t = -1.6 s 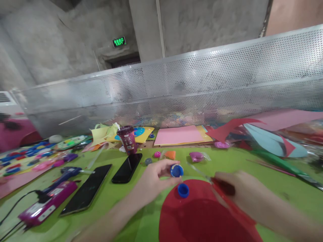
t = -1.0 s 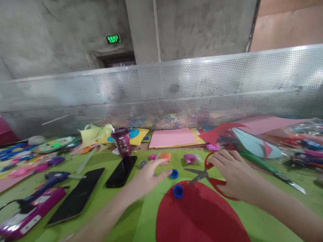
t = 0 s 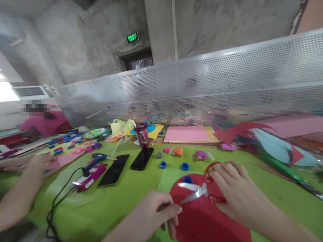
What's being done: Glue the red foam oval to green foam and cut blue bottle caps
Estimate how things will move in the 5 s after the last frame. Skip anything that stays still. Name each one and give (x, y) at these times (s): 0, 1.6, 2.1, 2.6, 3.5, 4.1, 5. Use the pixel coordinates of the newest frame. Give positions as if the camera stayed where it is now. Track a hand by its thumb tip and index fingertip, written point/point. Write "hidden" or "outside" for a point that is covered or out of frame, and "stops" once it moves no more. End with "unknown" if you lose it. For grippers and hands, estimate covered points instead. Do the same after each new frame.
red-handled scissors: (206, 190) (209, 169) (211, 170) (210, 169) (213, 175) (213, 177) (214, 180)
blue bottle cap: (163, 165) (163, 165) (163, 165) (163, 165) (189, 161) (188, 161) (188, 158)
right hand: (218, 187)/(212, 177) (211, 172)/(211, 169) (211, 173)/(211, 169) (210, 173)/(212, 169) (216, 177)/(214, 177) (218, 178)/(215, 180) (207, 183)/(216, 191)

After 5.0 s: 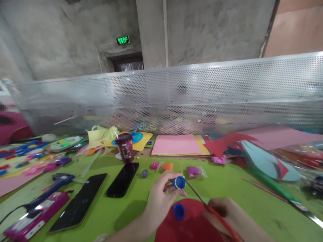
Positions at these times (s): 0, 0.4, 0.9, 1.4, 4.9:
red-handled scissors: (210, 209) (212, 211) (209, 200) (212, 211) hidden
blue bottle cap: (180, 182) (181, 184) (182, 186) (182, 183) (170, 171)
left hand: (185, 189)/(181, 178) (187, 191)/(182, 179) (189, 195)/(183, 181) (186, 188)/(183, 175) (169, 168)/(173, 168)
right hand: (201, 213)/(213, 225) (204, 209)/(217, 217) (215, 204)/(213, 209) (208, 211)/(218, 216) unknown

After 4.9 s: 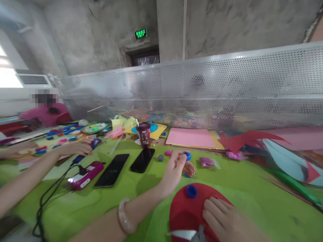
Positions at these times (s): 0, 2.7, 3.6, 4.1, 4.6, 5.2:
red-handled scissors: hidden hidden (222, 205) (169, 219) (222, 210) (226, 190)
blue bottle cap: (187, 157) (188, 167) (201, 186) (198, 182) (202, 180) (201, 178)
left hand: (186, 154)/(188, 156) (193, 171)/(191, 163) (209, 192)/(209, 177) (205, 191)/(202, 175) (206, 180)/(204, 176) (198, 175)/(197, 174)

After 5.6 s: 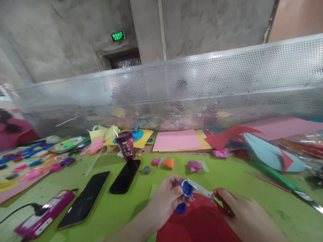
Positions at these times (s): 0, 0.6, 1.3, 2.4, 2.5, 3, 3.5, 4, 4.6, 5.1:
red-handled scissors: (215, 198) (218, 211) (215, 198) (222, 197) (220, 198) (223, 210) (219, 199) (218, 193) (219, 193) (224, 209)
blue bottle cap: (187, 188) (186, 187) (189, 190) (194, 195) (192, 194) (189, 193) (189, 189) (187, 184) stops
left hand: (184, 188)/(184, 184) (180, 184)/(186, 183) (191, 193)/(187, 184) (195, 202)/(197, 187) (194, 201)/(197, 188) (189, 198)/(196, 186) (188, 192)/(192, 182) (189, 189)/(188, 177) (187, 186)/(189, 176) (182, 186)/(188, 178)
right hand: (225, 200)/(218, 201) (215, 217)/(224, 224) (224, 201)/(221, 206) (226, 195)/(225, 200) (224, 197)/(226, 204) (222, 218)/(229, 222) (223, 205)/(224, 210) (225, 196)/(219, 196) (226, 195)/(220, 195) (218, 212)/(229, 220)

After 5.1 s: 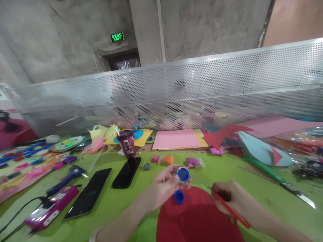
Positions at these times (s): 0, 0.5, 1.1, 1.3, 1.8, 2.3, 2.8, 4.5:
red-handled scissors: (218, 198) (215, 197) (228, 172) (216, 184) (214, 191) (213, 192) (215, 205) (213, 199)
blue bottle cap: (183, 175) (182, 175) (184, 180) (181, 177) (186, 184) (186, 184) (182, 184) (183, 189)
left hand: (181, 176)/(186, 170) (179, 176)/(184, 171) (182, 178)/(183, 176) (179, 176)/(182, 174) (185, 184)/(184, 181) (184, 182)/(183, 182) (180, 182)/(179, 181) (181, 185)/(182, 183)
right hand: (212, 200)/(222, 206) (205, 202)/(219, 209) (215, 176)/(226, 186) (219, 190)/(223, 194) (220, 191)/(217, 192) (221, 194)/(218, 199) (214, 217)/(221, 220) (220, 203)/(223, 211)

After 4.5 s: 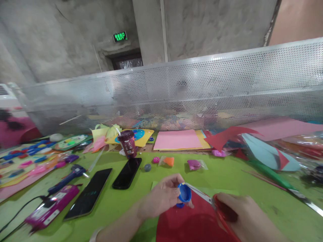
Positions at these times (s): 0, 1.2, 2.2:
red-handled scissors: (216, 204) (221, 217) (229, 192)
blue bottle cap: (184, 194) (180, 197) (179, 212)
left hand: (182, 190)/(183, 187) (177, 191)/(183, 191) (180, 207)/(184, 205)
right hand: (223, 209)/(226, 218) (220, 230)/(213, 229) (220, 196)/(235, 228)

